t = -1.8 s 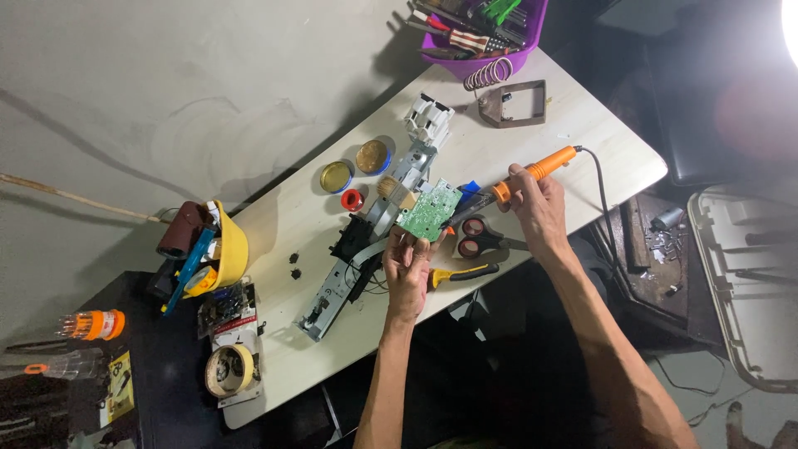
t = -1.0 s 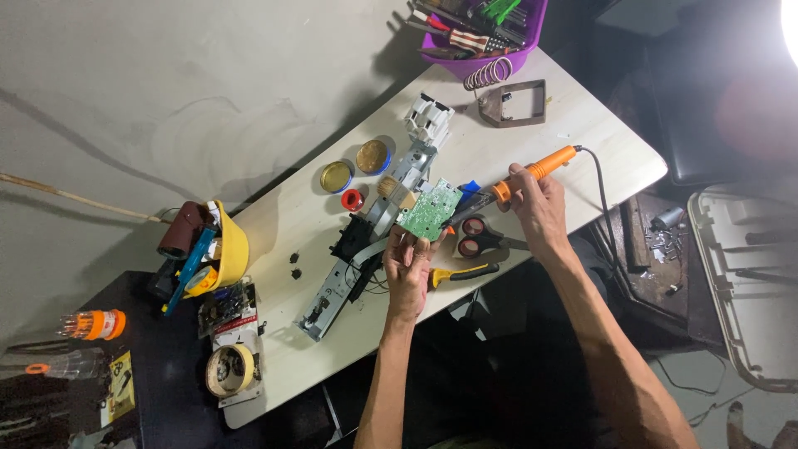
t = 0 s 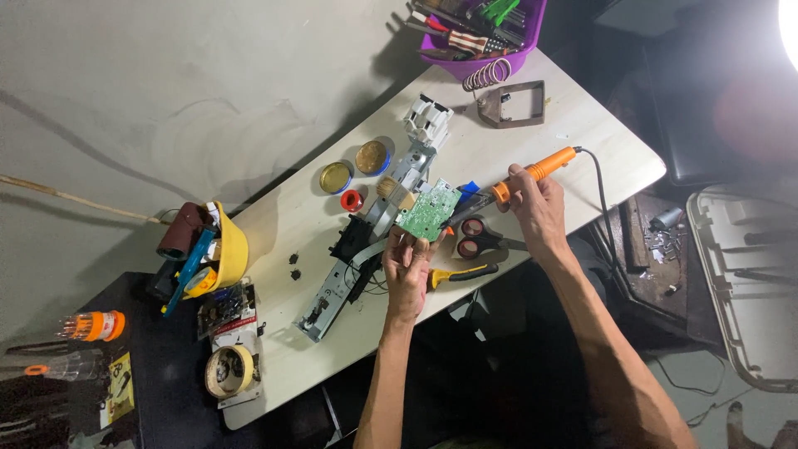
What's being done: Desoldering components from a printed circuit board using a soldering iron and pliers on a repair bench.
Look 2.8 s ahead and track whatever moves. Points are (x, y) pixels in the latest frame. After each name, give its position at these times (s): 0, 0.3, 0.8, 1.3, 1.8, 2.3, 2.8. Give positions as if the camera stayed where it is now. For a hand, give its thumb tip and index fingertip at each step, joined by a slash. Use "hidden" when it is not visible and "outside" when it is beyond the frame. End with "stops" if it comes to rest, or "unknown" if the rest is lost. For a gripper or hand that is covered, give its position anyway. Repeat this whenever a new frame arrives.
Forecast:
left hand: (424, 241)/(416, 221) (426, 239)/(417, 219) (426, 240)/(415, 217) (424, 239)/(417, 220) (426, 241)/(418, 224) (425, 242)/(419, 227) (428, 243)/(422, 238)

